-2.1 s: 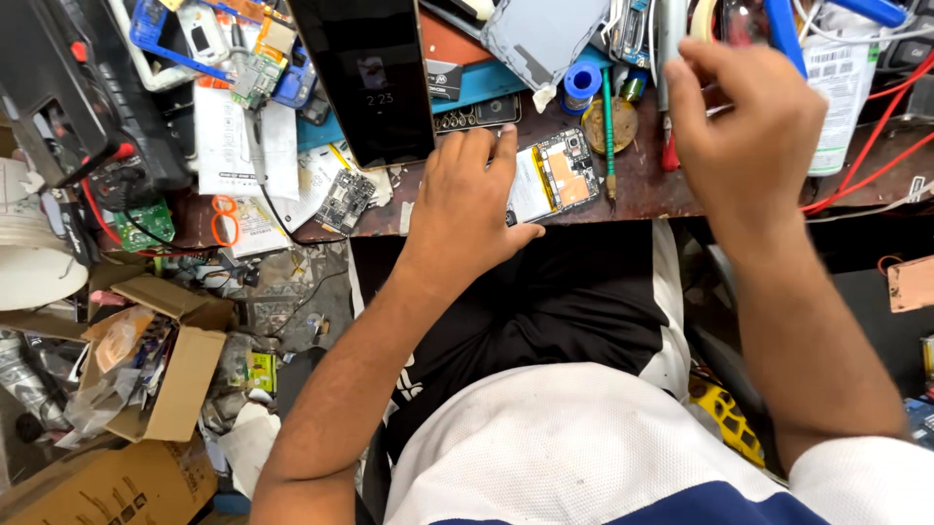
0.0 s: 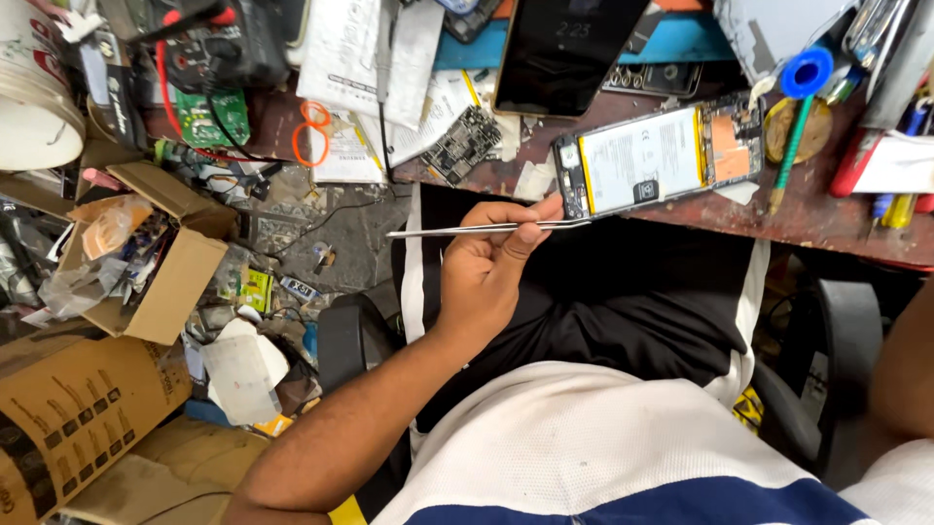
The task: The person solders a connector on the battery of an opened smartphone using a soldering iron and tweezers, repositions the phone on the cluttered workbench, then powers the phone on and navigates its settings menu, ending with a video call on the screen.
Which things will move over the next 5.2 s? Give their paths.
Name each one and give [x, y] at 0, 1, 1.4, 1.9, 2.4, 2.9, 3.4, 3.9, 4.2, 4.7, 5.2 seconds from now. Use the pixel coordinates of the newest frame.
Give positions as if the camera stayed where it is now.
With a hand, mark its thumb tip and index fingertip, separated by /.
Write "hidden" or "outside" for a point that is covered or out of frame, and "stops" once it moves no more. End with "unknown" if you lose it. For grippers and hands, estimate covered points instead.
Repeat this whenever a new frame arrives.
curved metal tweezers: [489, 229] [503, 267] [498, 265] [498, 268] [501, 271] [500, 273] [498, 271] stops
left hand: [532, 228]/[537, 217] [549, 237]/[530, 223] [548, 236]/[529, 224] [549, 239]/[533, 225] stops

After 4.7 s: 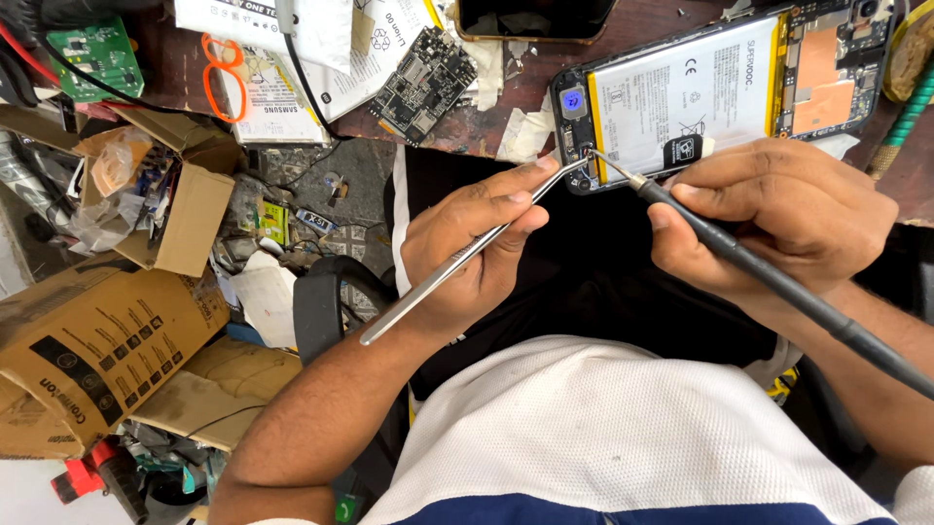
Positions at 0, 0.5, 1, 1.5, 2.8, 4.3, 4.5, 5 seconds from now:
curved metal tweezers: [473, 249] [473, 250] [469, 249] [466, 258] [501, 287] stops
left hand: [543, 218]/[521, 199] [543, 218]/[521, 199] [540, 218]/[518, 202] [545, 219]/[524, 207] [578, 240]/[548, 211] stops
right hand: [653, 204]/[698, 200] [657, 205]/[698, 198] [664, 203]/[703, 197] [676, 207]/[710, 195] [665, 230]/[712, 216] [665, 232]/[708, 213] stops

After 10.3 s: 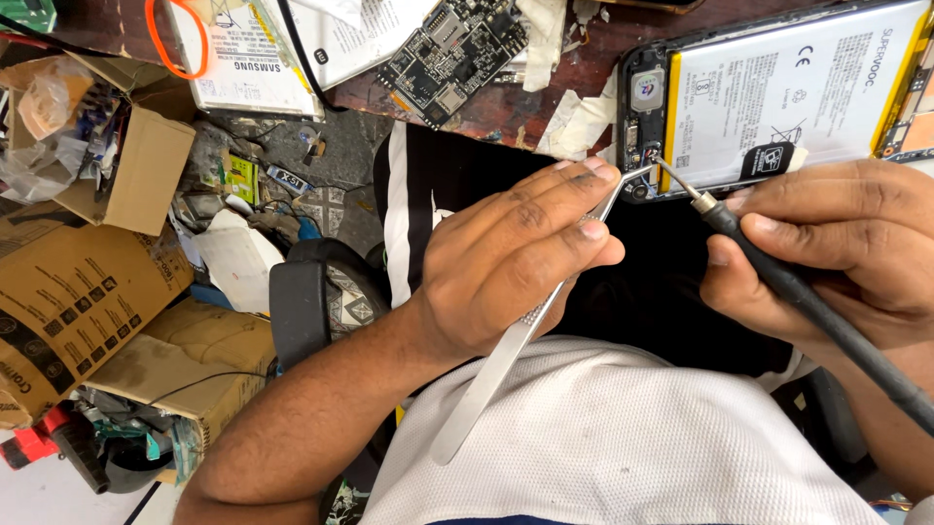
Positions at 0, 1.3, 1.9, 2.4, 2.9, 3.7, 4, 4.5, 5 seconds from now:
curved metal tweezers: [537, 308] [535, 307] [533, 307] [525, 303] [514, 301] [514, 301] [512, 300] [520, 302] [521, 303]
left hand: [629, 248]/[596, 216] [626, 246]/[596, 216] [628, 247]/[599, 216] [620, 245]/[595, 214] [611, 255]/[585, 223] [606, 247]/[580, 221] [608, 248]/[580, 221] stops
right hand: [716, 245]/[764, 228] [716, 246]/[767, 227] [720, 246]/[773, 231] stops

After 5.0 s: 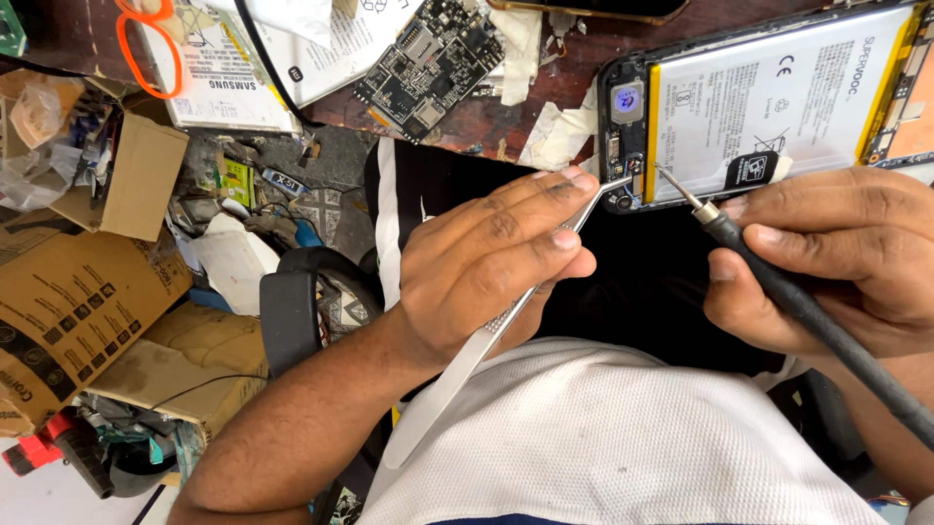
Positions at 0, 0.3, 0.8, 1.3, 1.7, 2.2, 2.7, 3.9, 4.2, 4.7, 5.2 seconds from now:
curved metal tweezers: [506, 315] [507, 312] [506, 305] [481, 271] [493, 287] [488, 284] [484, 283] [480, 280] [487, 287] [553, 335] [570, 328]
soldering iron with dark handle: [795, 300] [794, 298] [799, 297] [813, 292] [810, 296] [805, 294] [800, 295] [796, 295] [795, 296] [794, 289] [794, 287]
left hand: [600, 259]/[575, 229] [600, 257]/[576, 228] [605, 247]/[575, 222] [586, 243]/[560, 212] [593, 246]/[566, 216] [587, 247]/[563, 218] [587, 246]/[559, 220] [585, 245]/[558, 216] [591, 247]/[564, 220] [599, 270]/[587, 250] [596, 269]/[591, 256]
right hand: [720, 256]/[768, 237] [720, 252]/[766, 231] [723, 250]/[772, 227] [734, 252]/[787, 231] [731, 250]/[782, 227] stops

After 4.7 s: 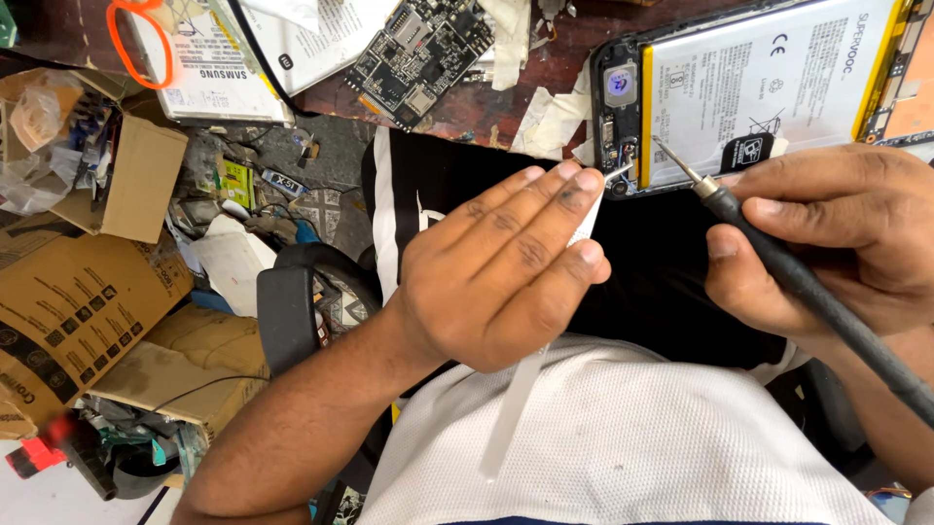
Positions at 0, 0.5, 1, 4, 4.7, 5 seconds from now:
opened smartphone with exposed battery: [794, 77] [794, 77] [794, 77] [810, 79] [774, 262] [736, 276]
curved metal tweezers: [549, 324] [567, 317] [540, 362] hidden hidden hidden
left hand: [595, 257]/[582, 238] [592, 257]/[587, 244] [604, 313]/[588, 270] [736, 174]/outside [664, 295]/[717, 178] [674, 355]/[715, 292]

